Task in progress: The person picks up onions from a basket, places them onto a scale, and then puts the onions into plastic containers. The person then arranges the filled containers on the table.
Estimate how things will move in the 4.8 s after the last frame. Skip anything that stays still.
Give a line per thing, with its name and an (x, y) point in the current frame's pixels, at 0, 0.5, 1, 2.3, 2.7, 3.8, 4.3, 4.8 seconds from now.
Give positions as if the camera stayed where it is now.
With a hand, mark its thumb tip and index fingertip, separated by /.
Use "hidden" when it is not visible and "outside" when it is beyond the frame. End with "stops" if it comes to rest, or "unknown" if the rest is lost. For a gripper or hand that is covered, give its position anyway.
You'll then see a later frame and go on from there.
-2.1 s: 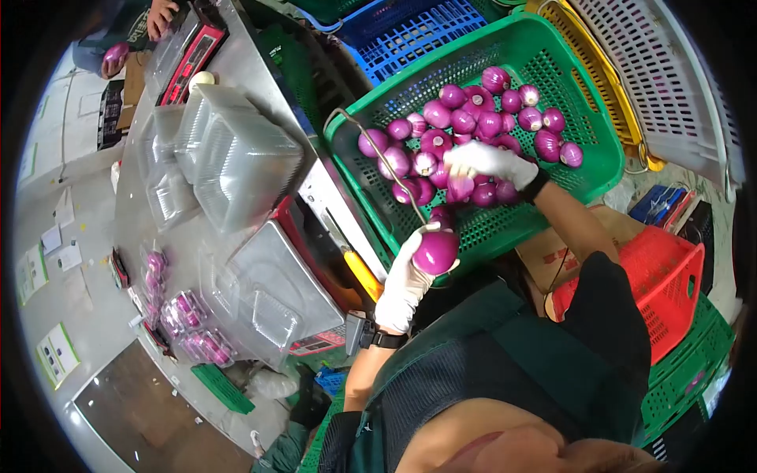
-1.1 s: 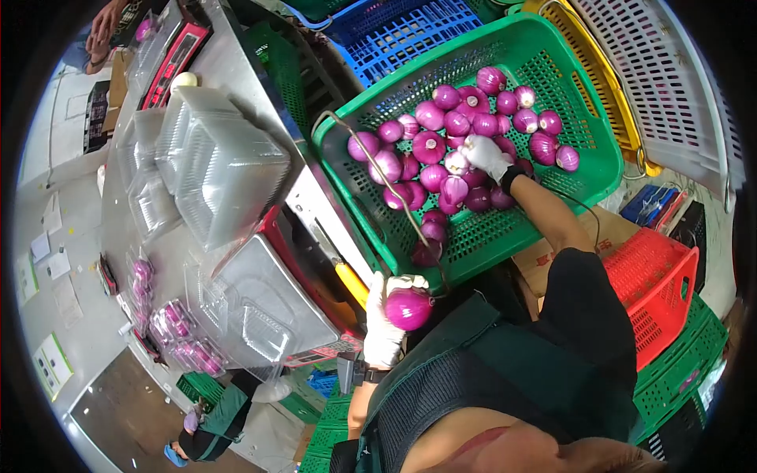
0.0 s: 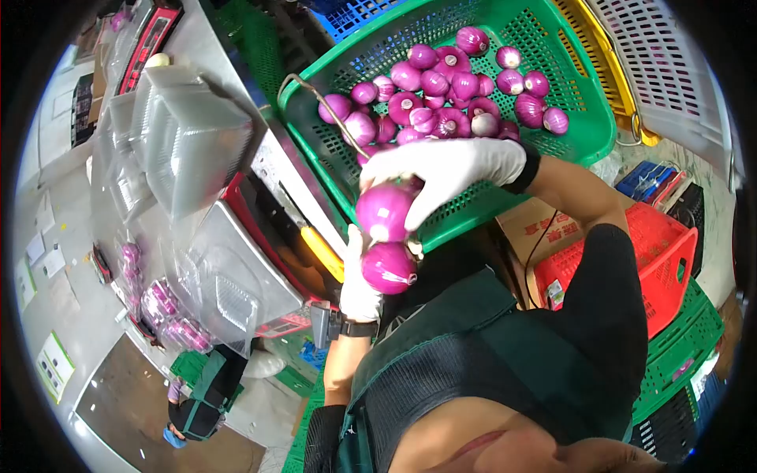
red onion: (389, 267) (352, 347) (308, 378) (232, 327) (206, 334) (214, 342) stops
red onion: (386, 212) (323, 315) (263, 358) (207, 324) (194, 335) (199, 340) stops
red onion: hidden (406, 196) (430, 168) (232, 328) (206, 340) (200, 336) stops
clear plastic clamshell container: (227, 298) (227, 298) (227, 298) (232, 309) (208, 322) (205, 334) stops
clear plastic clamshell container: hidden hidden hidden hidden hidden (180, 125) (117, 209) (230, 287)
left hand: (346, 226)/(389, 207) (293, 334)/(322, 288) (238, 386)/(254, 340) (226, 350)/(210, 341) (207, 358)/(212, 360) (175, 198)/(178, 188) (117, 305)/(116, 298) (246, 369)/(228, 370)
right hand: (414, 218)/(369, 183) (416, 199)/(405, 188) (420, 160)/(423, 145) (247, 319)/(260, 322) (221, 344)/(226, 336) (375, 276)/(369, 267) (441, 206)/(431, 200) (449, 211)/(444, 195)

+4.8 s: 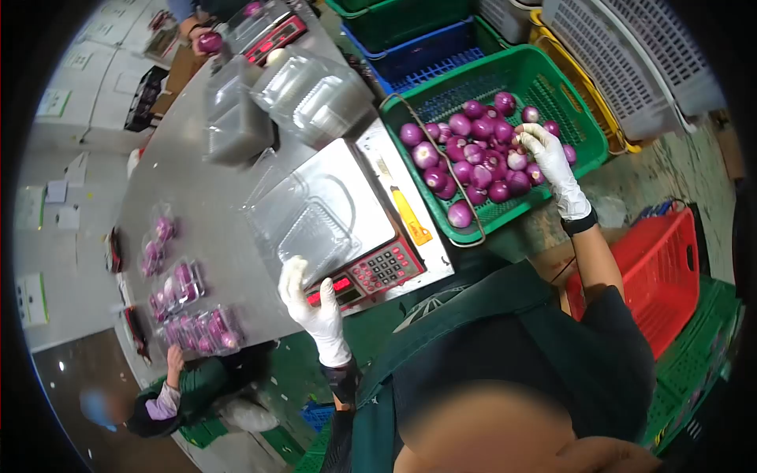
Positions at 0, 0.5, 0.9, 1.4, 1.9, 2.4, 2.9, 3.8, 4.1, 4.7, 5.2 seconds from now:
clear plastic clamshell container: (307, 231) (300, 237) (300, 237) (300, 237) (300, 237) (300, 237) (300, 237) (276, 254) (242, 324) (207, 320) (199, 331)
red onion: (426, 155) (426, 155) (423, 155) (467, 160) (453, 191) (393, 244) (275, 275) (261, 287) (238, 341) hidden hidden
red onion: (412, 134) (412, 134) (412, 134) (412, 134) (415, 132) (440, 120) (280, 245) (265, 262) (229, 325) hidden hidden
left hand: (327, 272)/(309, 260) (475, 206)/(476, 209) (449, 192)/(455, 193) (443, 160)/(454, 166) (428, 176)/(445, 176) (360, 256)/(373, 206) (283, 277)/(244, 261) (267, 312)/(274, 310) (248, 350)/(252, 347) (204, 315)/(190, 317) (327, 114)/(323, 110)
right hand: (520, 137)/(515, 134) (493, 148)/(492, 151) (418, 158)/(428, 139) (474, 131)/(463, 130) (415, 139)/(420, 124) (452, 115)/(435, 112) (303, 233)/(280, 214) (309, 247)/(320, 255) (305, 245)/(303, 242) (344, 228)/(343, 221) (492, 196)/(488, 185)

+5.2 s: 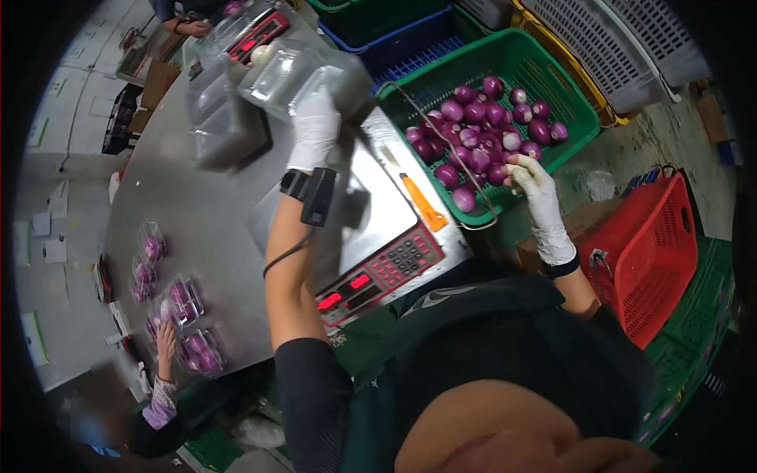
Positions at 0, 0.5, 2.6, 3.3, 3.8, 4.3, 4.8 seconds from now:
clear plastic clamshell container: (310, 85) (218, 98) (307, 230) (307, 230) (307, 230) (313, 230) (257, 296)
red onion: hidden hidden (399, 248) (297, 264) (297, 264) (298, 254) (242, 313)
red onion: hidden hidden (494, 108) (318, 220) (318, 220) (321, 218) (256, 295)
left hand: (332, 100)/(327, 97) (250, 123)/(240, 118) (380, 273)/(368, 198) (236, 341)/(222, 330) (211, 265)/(223, 250) (295, 291)/(297, 285) (247, 358)/(253, 360)
right hand: (514, 170)/(507, 160) (549, 145)/(542, 143) (513, 96)/(488, 91) (372, 173)/(369, 140) (383, 179)/(385, 192) (358, 194)/(363, 220) (290, 292)/(293, 298)

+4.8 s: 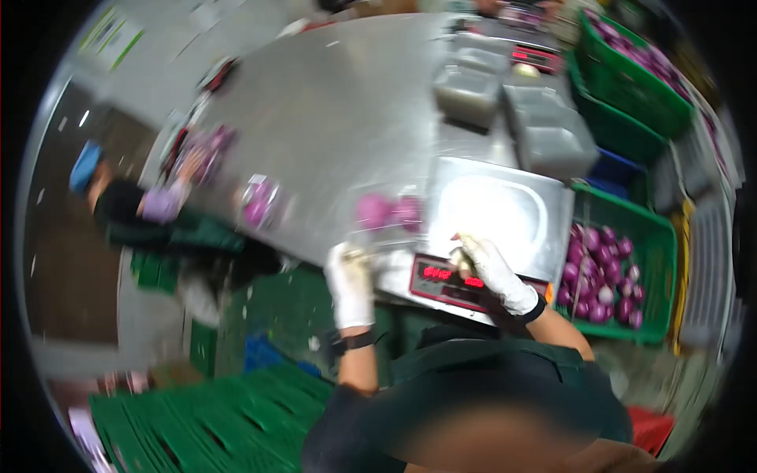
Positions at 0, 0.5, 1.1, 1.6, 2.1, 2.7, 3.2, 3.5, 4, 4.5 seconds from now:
clear plastic clamshell container: (389, 214) (292, 205) stops
red onion: (374, 212) hidden hidden hidden hidden hidden hidden hidden (289, 217) (289, 217)
red onion: (408, 213) hidden hidden hidden hidden hidden hidden hidden (290, 191) (290, 191)
clear plastic clamshell container: hidden hidden (547, 122) (485, 206) (481, 212) stops
large red onion: hidden hidden hidden hidden hidden (607, 278) (597, 277) (608, 272) (656, 248) (489, 222)
left hand: (341, 244)/(346, 251) (327, 169)/(339, 164) (560, 142)/(550, 147) (481, 241)/(489, 234) (622, 286)/(628, 277) (627, 273)/(628, 268) (609, 276)/(610, 273) (607, 282)/(609, 278) (648, 284)/(631, 220) (485, 251)/(481, 193)
right hand: (464, 239)/(451, 245) (603, 284)/(598, 281) (631, 312)/(629, 310) (651, 321)/(650, 317) (609, 262)/(611, 262) (595, 280)/(598, 278) (587, 283)/(599, 269) (599, 275)/(606, 266) (661, 270)/(639, 233) (495, 223)/(506, 194)

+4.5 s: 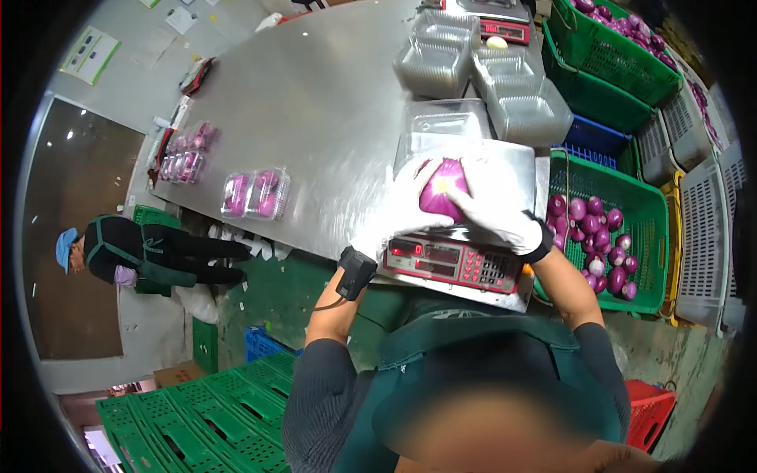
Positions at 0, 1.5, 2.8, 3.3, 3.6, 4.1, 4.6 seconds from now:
clear plastic clamshell container: (445, 177) (323, 194) (226, 191) stops
large red onion: (444, 189) (323, 193) (225, 191) stops
clear plastic clamshell container: hidden hidden hidden (521, 93) (501, 85) (484, 59) (483, 182)
left hand: (448, 220)/(439, 163) (308, 223)/(317, 222) (399, 85)/(407, 76) (530, 111)/(536, 101) (509, 102)/(503, 101) (492, 68)/(488, 68) (498, 235)/(498, 214)
right hand: (455, 192)/(466, 162) (498, 191)/(480, 188) (473, 225)/(471, 222) (583, 303)/(581, 297) (587, 302)/(584, 297) (570, 323)/(568, 319) (628, 246)/(627, 250)

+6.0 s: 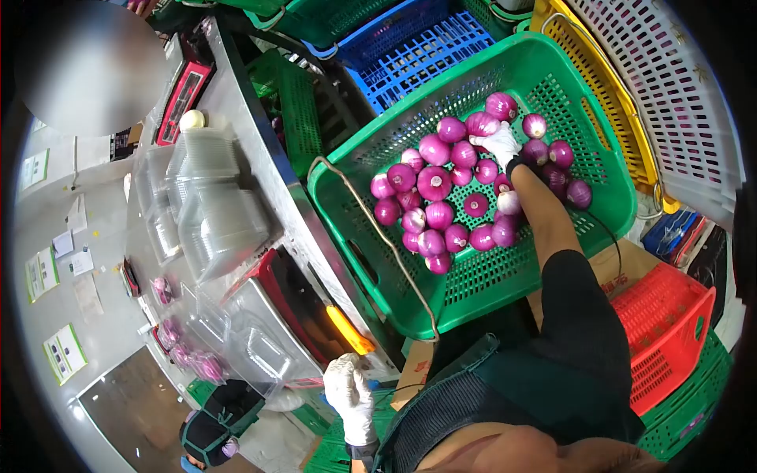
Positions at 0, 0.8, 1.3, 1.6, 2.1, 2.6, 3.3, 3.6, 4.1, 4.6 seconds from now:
clear plastic clamshell container: (251, 343) (251, 343) (251, 343) (240, 359) (240, 388) (254, 380) (219, 389) (215, 375) stops
large red onion: (483, 127) (485, 124) (464, 181) (261, 398) (256, 379) (252, 370) (220, 382) (217, 371) stops
clear plastic clamshell container: hidden hidden hidden hidden hidden hidden hidden hidden (199, 242) (236, 372)
left hand: (356, 369)/(355, 361) (381, 373)/(379, 365) (246, 414)/(237, 405) (256, 387)/(233, 376) (221, 401)/(222, 387) (248, 398)/(243, 383) (229, 401)/(230, 401) (207, 368)/(209, 355) (207, 256)/(209, 251) (243, 398)/(241, 397)
right hand: (472, 138)/(503, 123) (469, 123)/(500, 117) (489, 164)/(438, 171) (255, 447)/(231, 398) (257, 399)/(249, 383) (291, 374)/(301, 374) (245, 381)/(245, 361) (327, 378)/(330, 356) (425, 372)/(428, 356) (428, 373)/(429, 361)

